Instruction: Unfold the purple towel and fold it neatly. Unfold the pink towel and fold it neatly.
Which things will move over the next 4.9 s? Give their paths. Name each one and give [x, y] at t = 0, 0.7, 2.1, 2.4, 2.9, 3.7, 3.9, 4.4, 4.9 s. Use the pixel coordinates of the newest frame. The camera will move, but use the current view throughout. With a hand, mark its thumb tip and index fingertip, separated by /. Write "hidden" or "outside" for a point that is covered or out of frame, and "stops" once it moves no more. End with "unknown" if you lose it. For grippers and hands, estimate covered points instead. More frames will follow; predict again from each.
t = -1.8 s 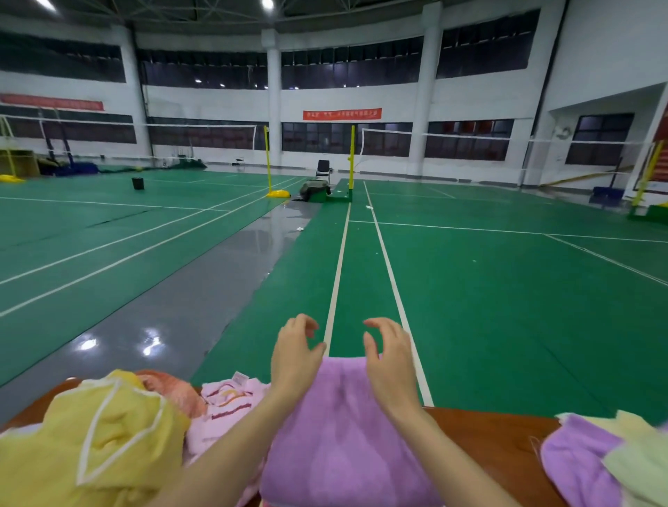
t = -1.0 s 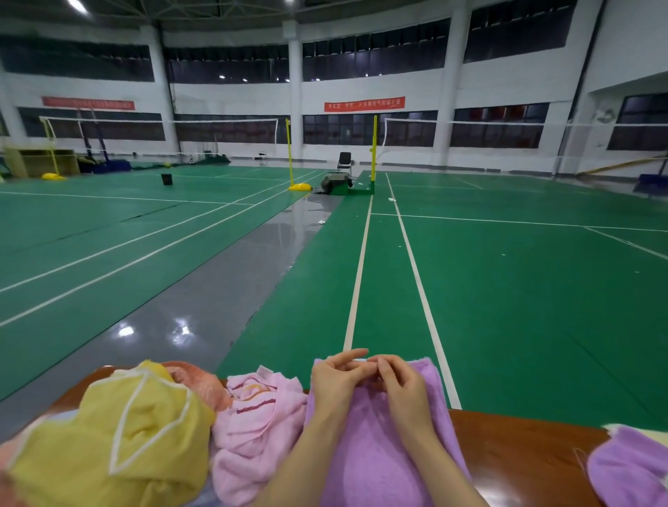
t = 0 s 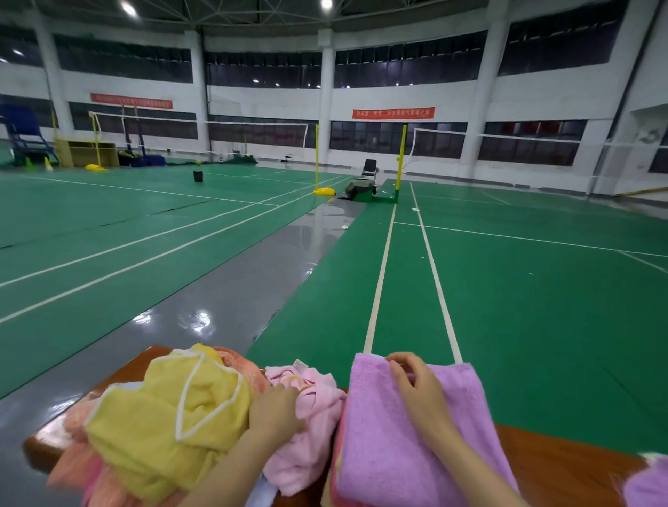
pink striped towel: [305, 423] [341, 369] [435, 418] [431, 418] [486, 345] [419, 278] [409, 276] [471, 314] [442, 282]
left hand: [300, 416]/[296, 401] [354, 296]/[351, 299] [497, 418]/[489, 411] [474, 396]/[486, 394] [477, 190]/[473, 221] [374, 76]/[387, 111] [374, 69]/[388, 105] [455, 98]/[458, 135] [377, 68]/[398, 91]
right hand: [390, 363]/[384, 360] [363, 327]/[352, 302] [471, 399]/[488, 354] [472, 399]/[473, 370] [489, 263]/[496, 273] [452, 352]/[453, 340] [419, 381]/[431, 353] [442, 326]/[437, 310] [478, 337]/[479, 317]

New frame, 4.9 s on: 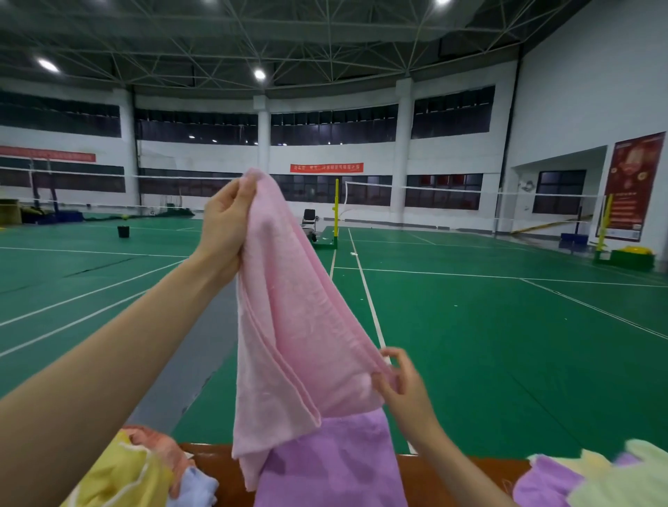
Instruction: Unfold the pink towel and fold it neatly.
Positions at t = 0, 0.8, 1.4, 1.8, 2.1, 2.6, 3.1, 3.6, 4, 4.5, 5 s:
pink striped towel: [297, 335] [308, 302] [338, 332] [357, 354] [375, 343] [394, 327] [365, 297] [348, 380] [341, 465] [342, 474] [330, 469]
left hand: [254, 172]/[271, 187] [180, 164]/[199, 177] [227, 216]/[231, 231] [350, 220]/[358, 254] [374, 256]/[407, 253] [353, 306]/[338, 276] [339, 208]/[336, 212] [303, 356]/[307, 338] [299, 397]/[300, 384] [295, 390]/[297, 359] [339, 441]/[339, 409]
right hand: [370, 373]/[368, 356] [410, 281]/[412, 275] [450, 243]/[449, 237] [374, 228]/[374, 227] [356, 222]/[365, 230] [405, 210]/[404, 211] [419, 208]/[424, 210] [416, 328]/[401, 320] [373, 395]/[378, 398] [364, 401]/[374, 372] [354, 433]/[361, 403]

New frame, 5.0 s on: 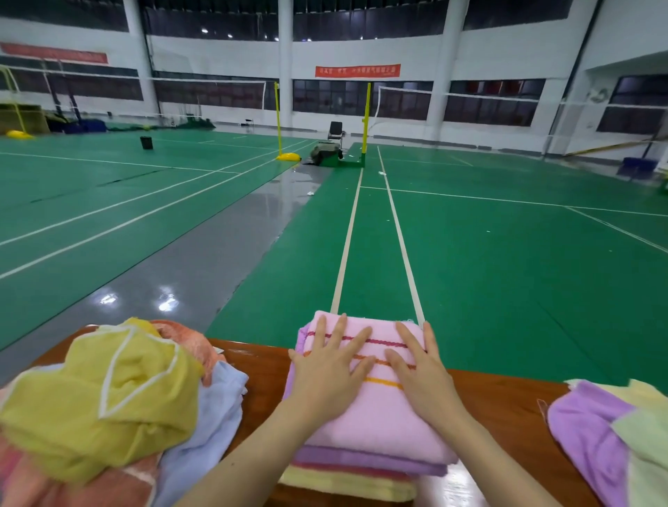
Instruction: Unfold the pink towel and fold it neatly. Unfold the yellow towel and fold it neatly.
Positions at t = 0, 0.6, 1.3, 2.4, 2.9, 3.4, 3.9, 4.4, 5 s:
yellow towel with white trim: [110, 397] [110, 397] [110, 397] [95, 394] [98, 231] [569, 115] outside [652, 441] [657, 433]
orange towel with white trim: [89, 486] [89, 486] [89, 486] outside [97, 376] [526, 308] outside outside outside
light blue towel: [211, 423] [211, 423] [211, 423] [126, 470] hidden hidden hidden hidden [543, 395]
left hand: [371, 354]/[371, 323] [371, 361]/[375, 325] [263, 315]/[269, 294] [67, 361]/[91, 356] [78, 186]/[95, 182] [600, 36]/[496, 64] outside/[608, 308] [635, 406]/[559, 390] [468, 451]/[451, 413]
right hand: [388, 347]/[396, 319] [381, 366]/[407, 326] [281, 300]/[318, 274] [78, 367]/[139, 342] [88, 206]/[166, 185] [654, 52]/[593, 73] outside outside [502, 343]/[469, 350]

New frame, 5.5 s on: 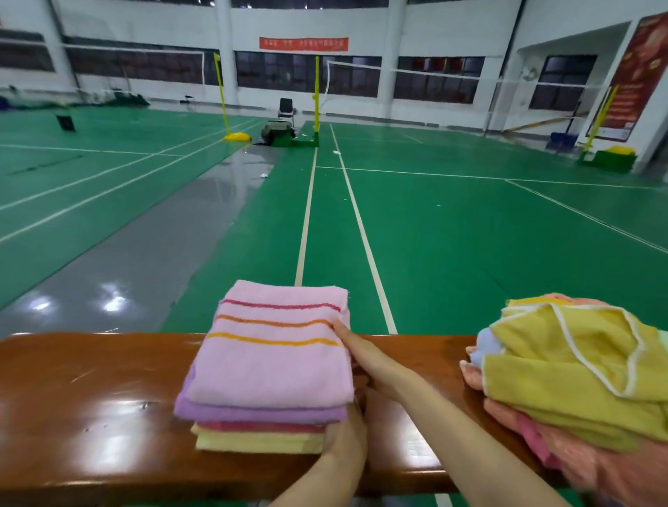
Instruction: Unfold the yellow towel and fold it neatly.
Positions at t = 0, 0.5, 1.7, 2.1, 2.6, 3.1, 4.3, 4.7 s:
pink striped towel: [271, 345] [244, 346] [183, 340] stops
stack of folded towels with a purple towel: [266, 413] [236, 410] [195, 403] stops
yellow towel with white trim: [579, 366] [579, 366] [579, 366] [579, 366] [575, 372] [501, 368] [394, 401] [398, 408]
right hand: [334, 319]/[335, 344] [307, 315]/[324, 309] [314, 317]/[323, 301] [551, 329]/[551, 319] [636, 358]/[659, 342] [471, 330]/[473, 326] [427, 377]/[431, 350] [436, 390]/[435, 349]

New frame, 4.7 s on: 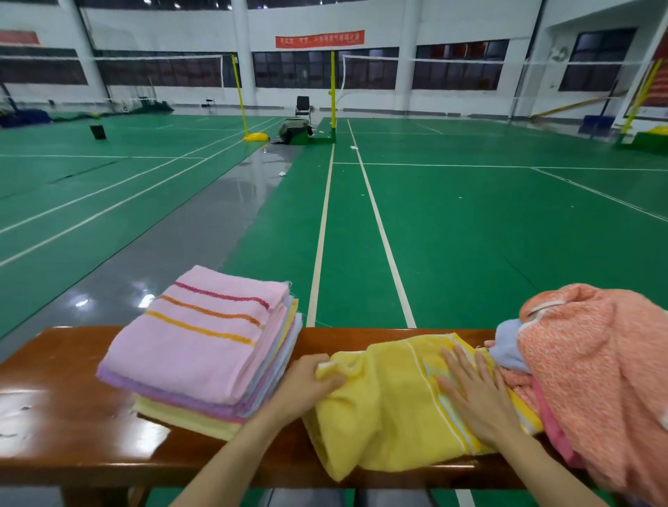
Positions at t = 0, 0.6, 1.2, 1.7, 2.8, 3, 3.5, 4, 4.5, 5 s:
yellow towel with white trim: [412, 402] [413, 409] [421, 391] [403, 398] [407, 398] [407, 396] [410, 385] [400, 386] [400, 386] [384, 395]
left hand: [354, 377]/[344, 377] [340, 374]/[276, 357] [359, 338]/[345, 319] [321, 346]/[298, 337] [310, 359]/[299, 328] [306, 343]/[297, 325] [310, 350]/[312, 330] [384, 368]/[382, 335] [353, 382]/[340, 340] [350, 387]/[341, 345]
right hand: [450, 385]/[450, 343] [452, 385]/[463, 349] [455, 381]/[465, 347] [453, 371]/[464, 344] [434, 384]/[449, 353] [425, 364]/[446, 350] [389, 345]/[405, 329] [414, 383]/[424, 350] [462, 400]/[496, 375] [486, 375]/[497, 402]

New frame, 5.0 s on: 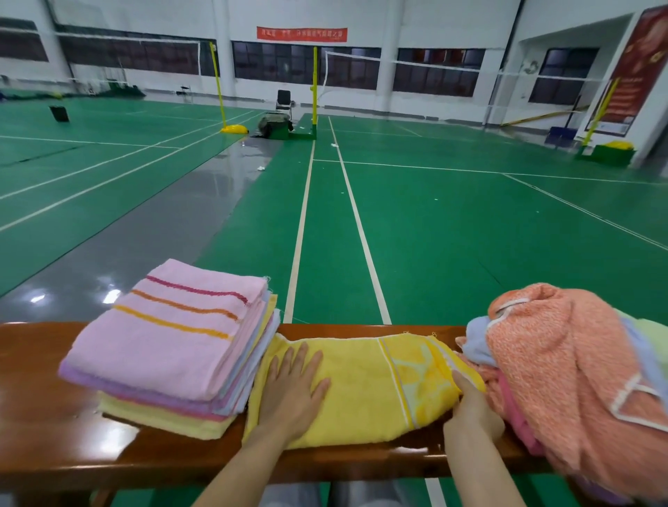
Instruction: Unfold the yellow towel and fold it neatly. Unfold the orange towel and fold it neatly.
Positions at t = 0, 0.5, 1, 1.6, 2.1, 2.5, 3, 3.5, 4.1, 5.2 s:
yellow towel with white trim: [360, 387] [350, 384] [377, 365] [359, 391] [361, 385] [350, 382] stops
orange towel with white trim: [574, 376] [574, 376] [574, 376] [574, 376] [574, 376] [574, 376] [574, 376] [574, 376] [584, 379] [370, 379]
left hand: [327, 381]/[318, 340] [327, 379]/[320, 341] [359, 392]/[356, 356] [327, 361]/[301, 350] [356, 364]/[326, 364] [317, 370]/[295, 326] [360, 382]/[358, 346] [327, 381]/[332, 347] [331, 386]/[315, 340] [295, 362]/[288, 337]
right hand: [456, 368]/[466, 394] [407, 346]/[447, 358] [446, 295]/[427, 307] [363, 380]/[347, 366] [373, 375]/[390, 370] [372, 380]/[392, 344] [379, 377]/[372, 342] [349, 368]/[338, 343] [529, 320]/[546, 309] [338, 375]/[340, 350]

